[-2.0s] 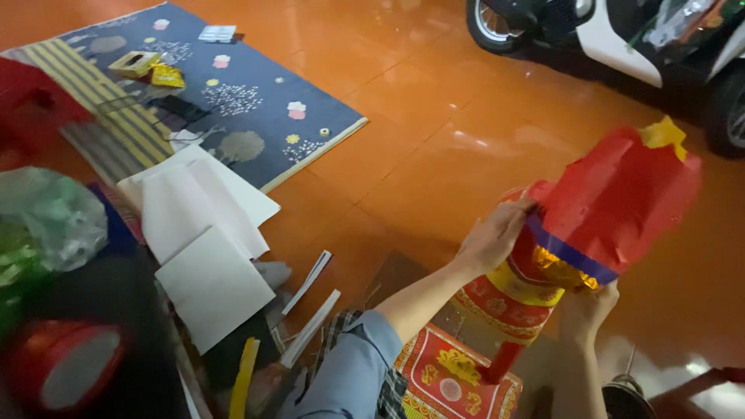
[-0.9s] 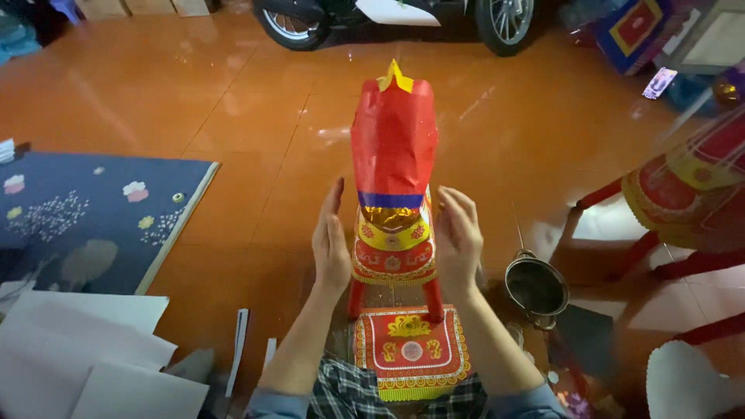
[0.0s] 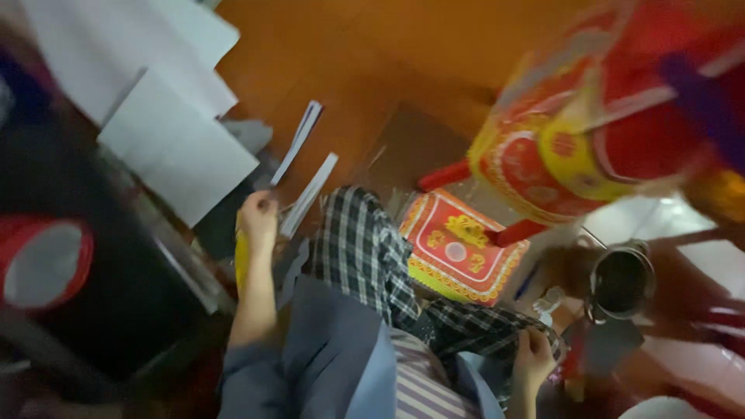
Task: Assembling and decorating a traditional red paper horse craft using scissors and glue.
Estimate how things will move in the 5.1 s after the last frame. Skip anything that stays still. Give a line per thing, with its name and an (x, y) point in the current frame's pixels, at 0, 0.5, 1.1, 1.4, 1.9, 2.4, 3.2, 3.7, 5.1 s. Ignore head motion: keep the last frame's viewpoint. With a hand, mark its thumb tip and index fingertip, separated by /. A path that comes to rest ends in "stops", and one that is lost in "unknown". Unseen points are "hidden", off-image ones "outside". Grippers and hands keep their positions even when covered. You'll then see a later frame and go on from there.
white fringed paper strip: hidden hidden hidden hidden hidden hidden (467, 228) (461, 258) (420, 228)
white fringed paper strip: hidden hidden hidden hidden hidden hidden (542, 300) hidden (567, 280)
left hand: (272, 201)/(270, 194) (332, 167)/(325, 157) (325, 160)/(323, 157) (322, 155)/(320, 155) (328, 160)/(324, 161) (319, 157)/(315, 154) (473, 262)/(477, 258) (471, 245)/(479, 243) (426, 215)/(428, 224)
right hand: (525, 331)/(529, 327) (543, 318)/(527, 330) (541, 317)/(532, 324) (541, 315)/(531, 328) (543, 320)/(536, 324) (553, 330)/(539, 337) (508, 286)/(515, 286) (538, 286)/(537, 284) (584, 265)/(578, 270)

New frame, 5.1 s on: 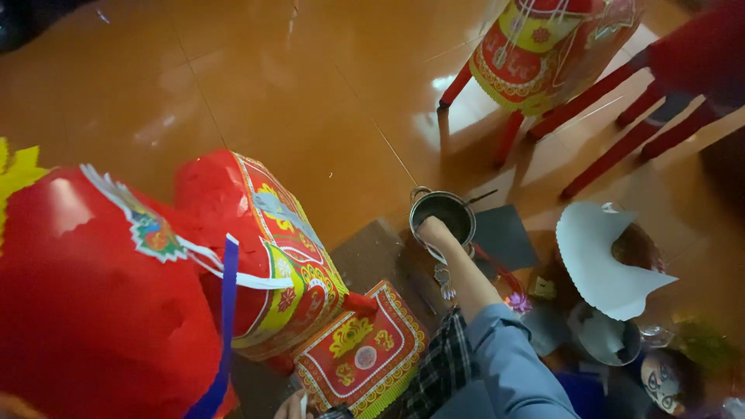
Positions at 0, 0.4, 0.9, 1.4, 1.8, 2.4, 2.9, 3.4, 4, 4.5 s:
white fringed paper strip: (304, 405) (312, 387) (346, 348) (352, 349) (352, 353) (338, 376) (342, 360) (317, 358) (166, 348) (204, 381)
white fringed paper strip: (431, 249) (415, 240) (367, 335) (370, 362) (368, 350) (351, 364) (344, 359) (329, 364) (295, 313) (270, 327)
left hand: (293, 394)/(306, 391) (312, 398)/(306, 386) (342, 390)/(334, 361) (343, 402)/(339, 371) (342, 403)/(337, 371) (337, 417)/(333, 383) (335, 411)/(332, 380) (303, 413)/(300, 378) outside outside
right hand: (421, 231)/(425, 236) (415, 240)/(407, 239) (364, 354)/(349, 349) (361, 387)/(355, 394) (363, 364)/(351, 355) (342, 418)/outside (341, 406)/(342, 400) (328, 413)/(320, 417) (256, 335)/(237, 315) (227, 364)/(211, 334)

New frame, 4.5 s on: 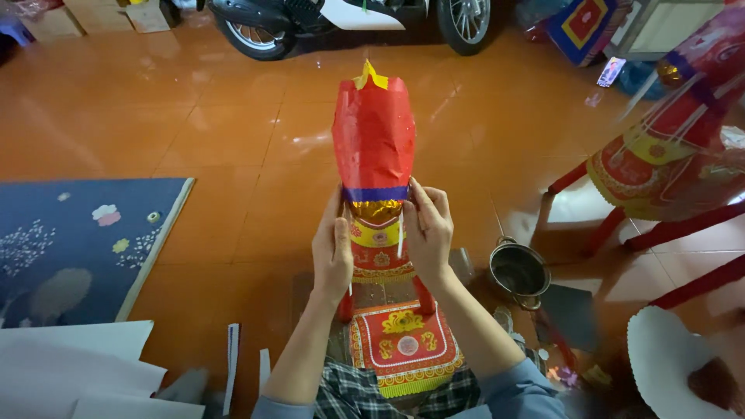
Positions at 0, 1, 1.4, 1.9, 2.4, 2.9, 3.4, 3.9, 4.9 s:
white fringed paper strip: (348, 244) (357, 258) (358, 260) (355, 249) (354, 249) (356, 258) stops
white fringed paper strip: (402, 230) (401, 235) (401, 244) (400, 234) (399, 233) (401, 247) stops
left hand: (340, 217)/(340, 183) (361, 222)/(340, 187) (356, 221)/(341, 186) (340, 218)/(339, 188) (345, 219)/(341, 184) (345, 223)/(325, 192) (346, 345)/(342, 333) (337, 350)/(335, 342) (333, 351)/(334, 346)
right hand: (407, 202)/(412, 180) (418, 205)/(409, 188) (414, 206)/(409, 188) (418, 201)/(409, 187) (415, 210)/(407, 192) (417, 239)/(409, 221) (560, 367)/(561, 360) (554, 373)/(551, 368) outside

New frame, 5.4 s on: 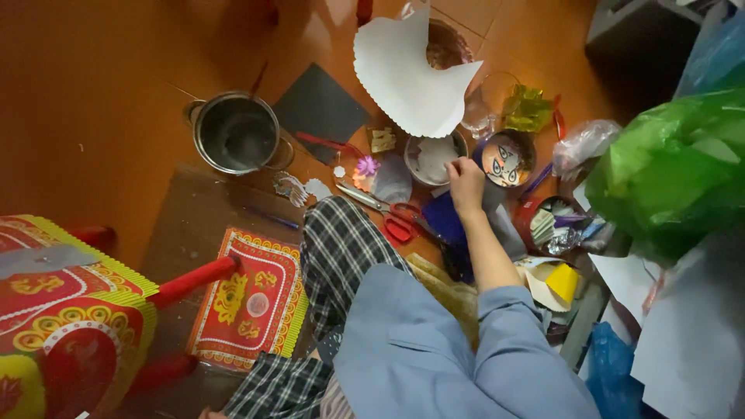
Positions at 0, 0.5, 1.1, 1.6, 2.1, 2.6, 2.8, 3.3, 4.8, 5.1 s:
white jagged paper cutout: hidden (435, 145) (201, 339) outside hidden hidden hidden hidden hidden hidden
left hand: (99, 395)/(104, 394) outside (233, 364)/(223, 342) outside unknown
right hand: (447, 166)/(450, 163) (443, 165)/(439, 148) (225, 350)/(186, 341) outside unknown

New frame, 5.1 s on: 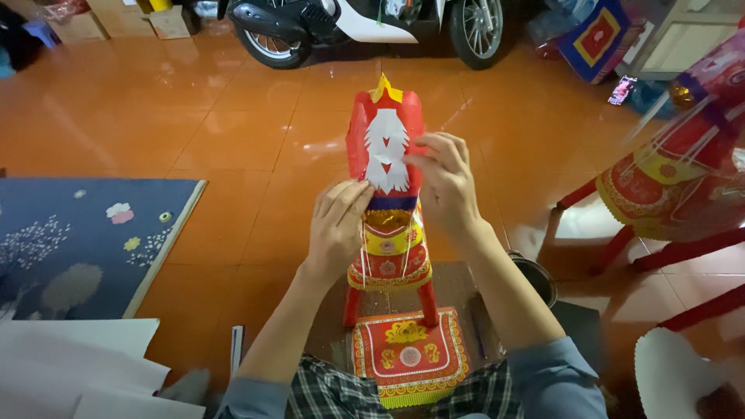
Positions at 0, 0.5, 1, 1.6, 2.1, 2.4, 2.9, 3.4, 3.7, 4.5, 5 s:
paper eye cutout: hidden hidden hidden hidden hidden hidden hidden hidden hidden outside (471, 355)
paper eye cutout: hidden hidden hidden hidden hidden hidden hidden hidden hidden outside (473, 356)
left hand: (360, 203)/(373, 187) (363, 193)/(380, 170) (358, 209)/(371, 183) (361, 211)/(368, 188) (341, 291)/(337, 278) (383, 367)/(385, 362) (386, 375)/(388, 372) (393, 378)/(396, 374) (394, 378)/(397, 374) (400, 384)/(401, 379) (468, 364)/(470, 351)
right hand: (429, 164)/(403, 158) (419, 195)/(403, 191) (432, 180)/(409, 170) (430, 175)/(406, 167) (557, 354)/(554, 347) outside outside outside outside outside (476, 356)/(475, 353)

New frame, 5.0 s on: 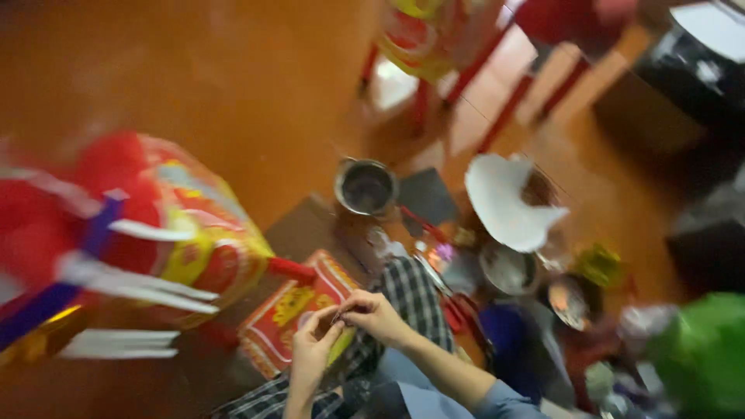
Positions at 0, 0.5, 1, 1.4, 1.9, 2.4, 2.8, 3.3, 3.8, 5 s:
paper eye cutout: (339, 315) (275, 366) (258, 372) (261, 380) (269, 378) (237, 372) outside outside outside outside
paper eye cutout: (341, 315) (281, 361) (264, 368) (267, 374) (276, 371) (248, 363) (175, 357) outside outside outside
left hand: (341, 324)/(338, 308) (282, 366)/(276, 348) (264, 375)/(252, 350) (267, 382)/(262, 353) (271, 380)/(269, 352) (244, 375)/(244, 364) outside outside outside outside
right hand: (341, 317)/(339, 316) (277, 346)/(278, 347) (264, 361)/(265, 360) (270, 376)/(270, 374) (287, 369)/(283, 369) (250, 375)/(248, 367) (183, 358)/(180, 364) outside outside/(15, 202) outside

